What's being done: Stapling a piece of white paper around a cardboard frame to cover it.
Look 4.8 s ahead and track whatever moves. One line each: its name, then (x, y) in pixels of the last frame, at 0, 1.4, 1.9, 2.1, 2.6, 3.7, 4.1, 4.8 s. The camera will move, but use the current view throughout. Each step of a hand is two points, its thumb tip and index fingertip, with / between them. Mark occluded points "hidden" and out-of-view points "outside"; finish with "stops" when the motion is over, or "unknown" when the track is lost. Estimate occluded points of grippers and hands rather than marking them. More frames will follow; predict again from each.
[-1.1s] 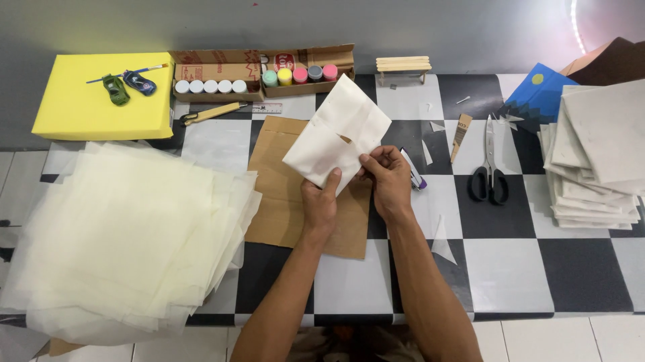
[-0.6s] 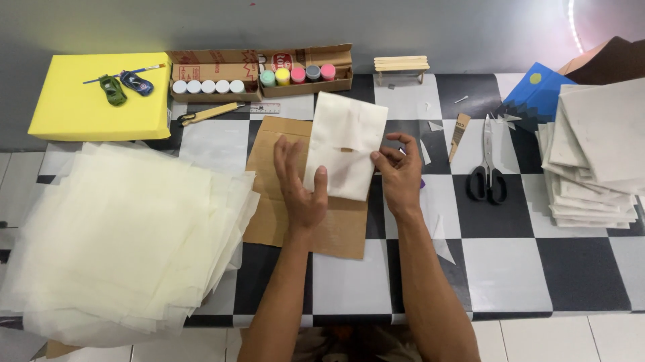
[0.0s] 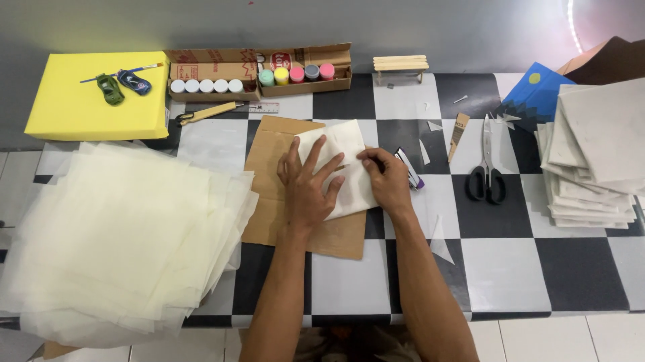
white paper-covered cardboard frame: (338, 169) (339, 171) (359, 124) (351, 120) (324, 133) (315, 134) (305, 135) (285, 133)
purple stapler: (409, 169) (409, 169) (409, 169) (409, 169) (409, 169) (409, 169) (409, 169) (383, 153)
left hand: (345, 174)/(343, 158) (334, 164)/(327, 153) (315, 159)/(308, 139) (330, 163)/(320, 141) (328, 155)/(304, 139) (334, 156)/(322, 141) (318, 147)/(311, 150) (300, 151)/(296, 156)
right hand: (366, 160)/(358, 155) (368, 160)/(372, 146) (384, 147)/(389, 140) (371, 151)/(379, 147) (348, 160)/(356, 152) (335, 165)/(345, 155) (339, 170)/(345, 151) (377, 159)/(390, 147)

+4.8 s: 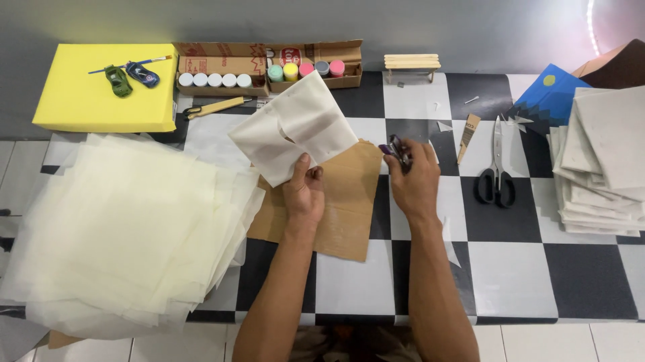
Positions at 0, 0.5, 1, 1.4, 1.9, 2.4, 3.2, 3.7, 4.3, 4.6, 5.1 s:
white paper-covered cardboard frame: (293, 129) (302, 129) (310, 132) (319, 134) (320, 138) (318, 135) (322, 135) (331, 130) (312, 123) (319, 126) (343, 126)
purple stapler: (397, 153) (333, 178) (336, 178) (343, 178) (338, 179) (342, 174) (345, 171) (351, 169) (395, 154) (403, 159) hidden
left hand: (308, 148)/(303, 153) (317, 145)/(311, 144) (326, 150)/(317, 139) (331, 152)/(326, 144) (323, 157)/(326, 159) (325, 150)/(334, 148) (327, 151)/(335, 149) (322, 150)/(334, 143) (304, 149)/(302, 145) (324, 156)/(311, 144) (329, 183)/(329, 142)
right hand: (385, 158)/(398, 147) (324, 186)/(332, 168) (328, 178)/(334, 170) (331, 178)/(336, 170) (330, 173)/(332, 173) (334, 170)/(335, 189) (338, 169)/(337, 187) (345, 164)/(345, 189) (380, 149)/(394, 140) (387, 161)/(414, 149) (382, 153)/(378, 141)

